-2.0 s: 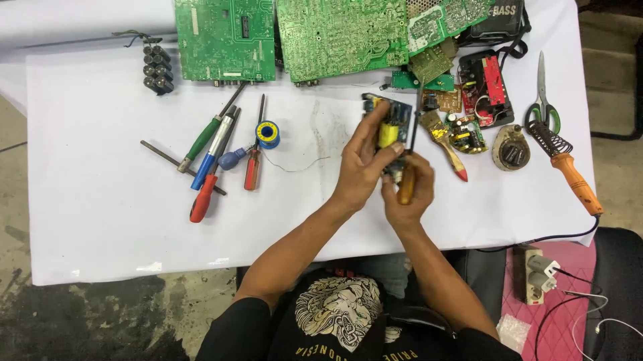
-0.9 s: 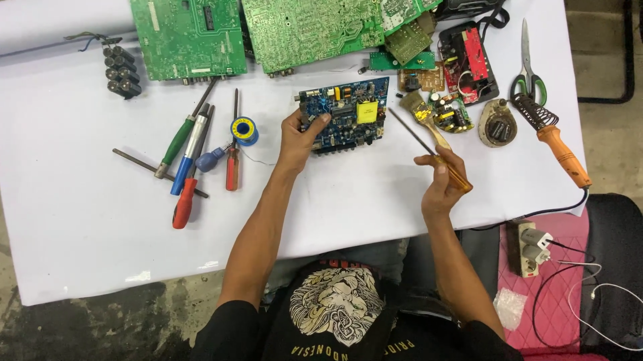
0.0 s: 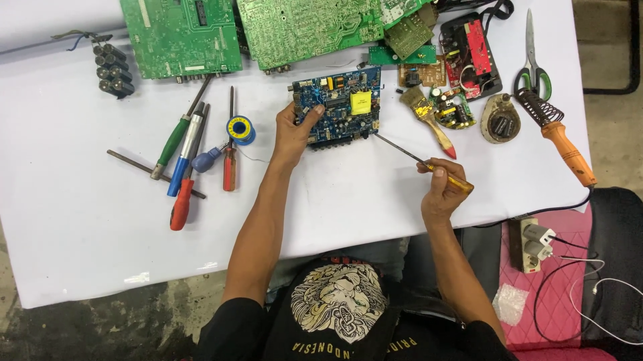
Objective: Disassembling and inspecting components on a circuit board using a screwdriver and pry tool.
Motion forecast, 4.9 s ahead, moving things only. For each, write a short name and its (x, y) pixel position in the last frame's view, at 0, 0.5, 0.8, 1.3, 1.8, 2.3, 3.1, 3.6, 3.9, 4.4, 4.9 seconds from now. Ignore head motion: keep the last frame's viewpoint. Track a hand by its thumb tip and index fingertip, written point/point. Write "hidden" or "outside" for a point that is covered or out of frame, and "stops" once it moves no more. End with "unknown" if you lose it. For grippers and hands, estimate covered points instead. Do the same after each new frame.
amber-handled screwdriver: (424, 163) (423, 162) (426, 160) (424, 155) (425, 150) (426, 152) (427, 148) (429, 148) (423, 153) (420, 158) (418, 159)
left hand: (321, 107)/(319, 105) (321, 108)/(320, 106) (321, 108)/(320, 107) (321, 108)/(320, 106) (321, 109)/(320, 106) (308, 105)/(309, 94) (309, 115)/(315, 114) (320, 107)/(322, 106) stops
right hand: (441, 169)/(433, 162) (440, 167)/(431, 159) (441, 166)/(432, 159) (433, 158)/(441, 149) (434, 156)/(485, 154) (444, 163)/(484, 156) (447, 164)/(491, 148) (446, 157)/(487, 142) (435, 161)/(474, 146) (431, 169)/(468, 155) (422, 167)/(460, 160)

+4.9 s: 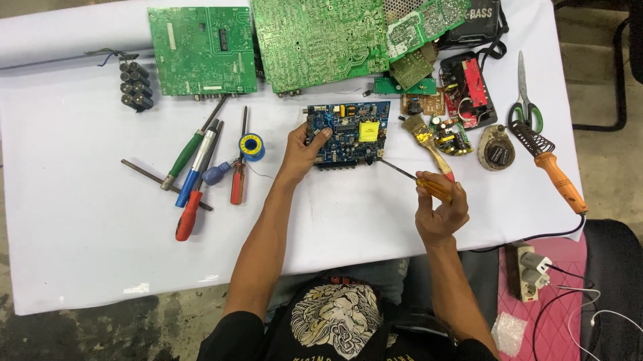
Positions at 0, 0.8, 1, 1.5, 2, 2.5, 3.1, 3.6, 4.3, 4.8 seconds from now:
amber-handled screwdriver: (419, 179) (447, 127) (446, 125) (436, 126) (429, 127) (433, 125) (434, 125) (432, 124) (447, 158) (406, 195)
left hand: (329, 129)/(330, 128) (330, 129)/(330, 130) (329, 129)/(329, 129) (328, 130)/(328, 132) (328, 132)/(331, 130) (329, 132)/(332, 128) (330, 132)/(331, 134) (329, 132)/(331, 132) (323, 126)/(315, 144) (313, 124)/(327, 119)
right hand: (423, 188)/(458, 181) (464, 135)/(512, 127) (463, 131)/(512, 123) (445, 135)/(487, 125) (446, 132)/(488, 118) (452, 131)/(493, 118) (459, 133)/(511, 118) (460, 133)/(490, 115) (475, 163)/(516, 153) (425, 204)/(458, 193)

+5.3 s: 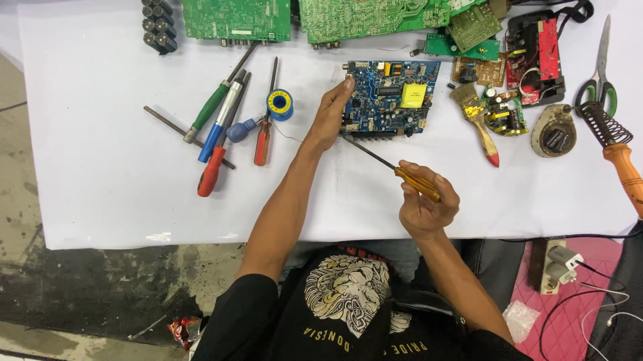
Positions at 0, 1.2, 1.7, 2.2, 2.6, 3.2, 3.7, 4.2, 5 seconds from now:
amber-handled screwdriver: (394, 168) (371, 163) (367, 161) (364, 163) (362, 162) (366, 159) stops
right hand: (406, 185)/(434, 177) (362, 190)/(373, 175) (368, 182)/(368, 179) (367, 191)/(360, 182) (362, 192)/(356, 178) (368, 184)/(362, 179) (374, 187)/(366, 171) (367, 191)/(369, 174) (368, 186)/(365, 176)

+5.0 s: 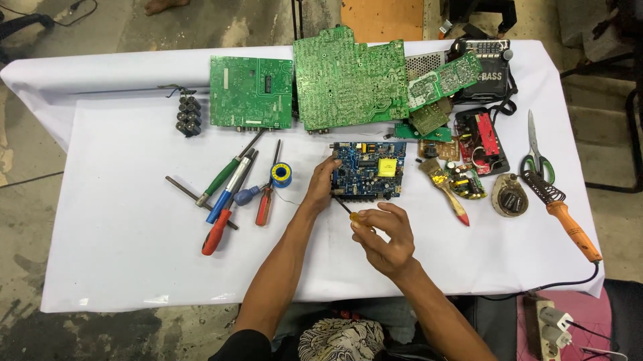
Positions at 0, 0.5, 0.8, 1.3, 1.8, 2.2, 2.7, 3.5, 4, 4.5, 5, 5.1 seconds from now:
amber-handled screwdriver: (352, 214) (352, 214) (349, 215) (352, 218) (350, 219) (348, 220) (396, 194) (388, 185) (389, 190) (391, 191) (403, 190) (407, 188)
left hand: (339, 159)/(336, 154) (340, 160)/(337, 155) (340, 159)/(336, 155) (340, 159)/(338, 155) (339, 157)/(342, 152) (340, 160)/(342, 152) (337, 171)/(338, 157) (340, 170)/(340, 155) (346, 170)/(348, 155) (345, 170)/(343, 154) (350, 171)/(348, 153) (351, 171)/(348, 155)
right hand: (353, 236)/(350, 227) (358, 237)/(350, 220) (354, 239)/(346, 227) (354, 241)/(351, 228) (352, 239)/(347, 238) (348, 236)/(348, 231) (406, 200)/(430, 184) (395, 193)/(417, 180) (396, 197)/(416, 184) (398, 196)/(415, 184) (412, 196)/(431, 186) (416, 195)/(435, 186)

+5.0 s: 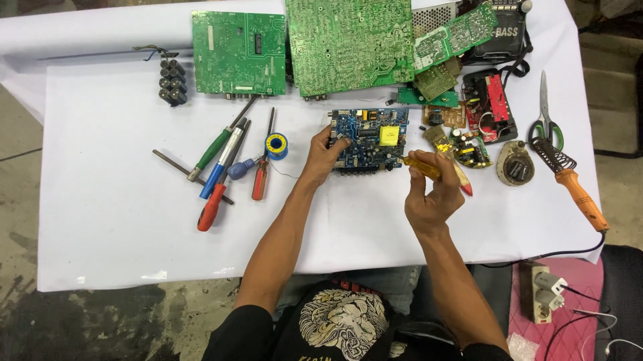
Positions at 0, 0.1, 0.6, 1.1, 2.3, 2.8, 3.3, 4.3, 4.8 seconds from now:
amber-handled screwdriver: (407, 160) (411, 159) (431, 153) (445, 147) (433, 180) (418, 175) (379, 207) (330, 153) (325, 157)
wooden paintbrush with red tip: (448, 156) (448, 156) (448, 156) (448, 156) (448, 156) (448, 156) (448, 156) (466, 159) (425, 155)
left hand: (348, 140)/(347, 121) (349, 141)/(346, 123) (355, 144)/(349, 126) (356, 144)/(345, 125) (354, 179)/(349, 153) (339, 171)/(342, 162) (378, 192)/(383, 178) (338, 147)/(342, 140) (338, 144)/(340, 145)
right hand: (416, 167)/(437, 156) (420, 166)/(441, 156) (443, 162)/(474, 150) (453, 151)/(481, 140) (437, 182)/(457, 181) (428, 183)/(444, 182) (366, 217)/(376, 214) (485, 163)/(491, 158) (416, 150)/(417, 149)

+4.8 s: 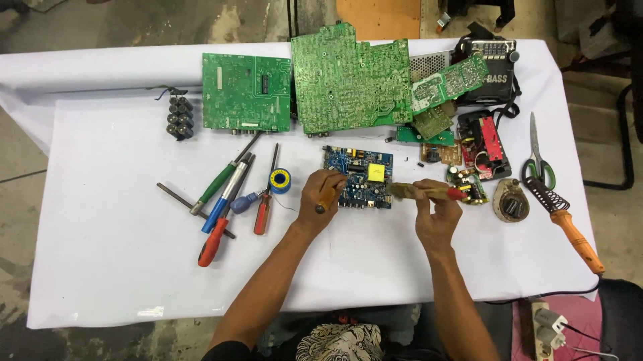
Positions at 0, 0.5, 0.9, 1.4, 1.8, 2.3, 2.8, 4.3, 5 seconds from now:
wooden paintbrush with red tip: (427, 193) (383, 180) (386, 183) (389, 181) (398, 174) (406, 169) (387, 184) (372, 191) (379, 191)
left hand: (343, 181)/(345, 181) (343, 179)/(343, 185) (351, 179)/(348, 177) (349, 181)/(346, 182) (352, 181)/(348, 183) (348, 179)/(347, 182) (348, 179)/(346, 181) (348, 182)/(350, 169) (350, 180)/(349, 177)
right hand: (419, 188)/(420, 188) (373, 179)/(378, 177) (374, 182)/(379, 178) (379, 178)/(383, 175) (388, 174)/(388, 169) (395, 168)/(391, 164) (372, 184)/(377, 176) (358, 188)/(359, 180) (367, 184)/(368, 176)

